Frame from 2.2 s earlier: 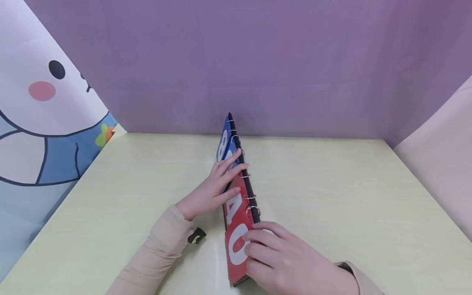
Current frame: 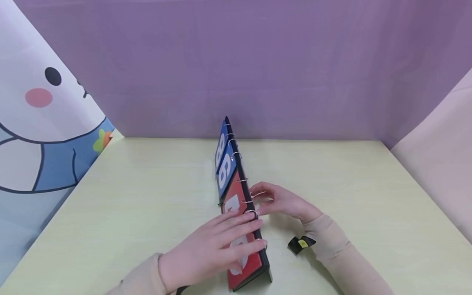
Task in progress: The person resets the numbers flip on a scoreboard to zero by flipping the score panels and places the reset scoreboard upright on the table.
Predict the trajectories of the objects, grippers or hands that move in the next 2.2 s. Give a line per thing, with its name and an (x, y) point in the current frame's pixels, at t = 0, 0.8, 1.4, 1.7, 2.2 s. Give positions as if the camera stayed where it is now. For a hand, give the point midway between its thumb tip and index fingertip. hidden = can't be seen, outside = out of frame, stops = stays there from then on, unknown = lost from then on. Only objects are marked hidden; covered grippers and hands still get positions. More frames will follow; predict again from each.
red number card (4/5): hidden (266, 198) (266, 196) (267, 196) (278, 190)
right hand: (249, 203) (274, 190) (279, 190) (281, 188) (295, 169)

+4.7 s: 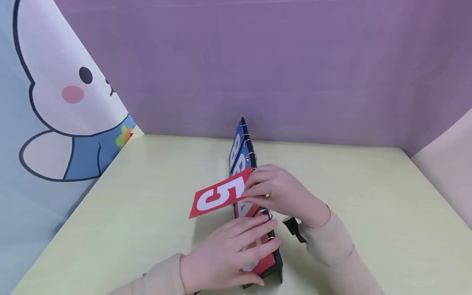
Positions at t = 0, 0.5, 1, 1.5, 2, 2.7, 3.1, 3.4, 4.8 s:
red number card (4/5): (221, 195) (241, 206) (246, 201) stops
red number card (5/6): hidden hidden hidden hidden hidden hidden (271, 203) (275, 199) (282, 193)
right hand: (243, 201) (251, 207) (252, 195) (265, 198) (263, 201) (262, 202) (271, 204) (278, 200) (292, 189)

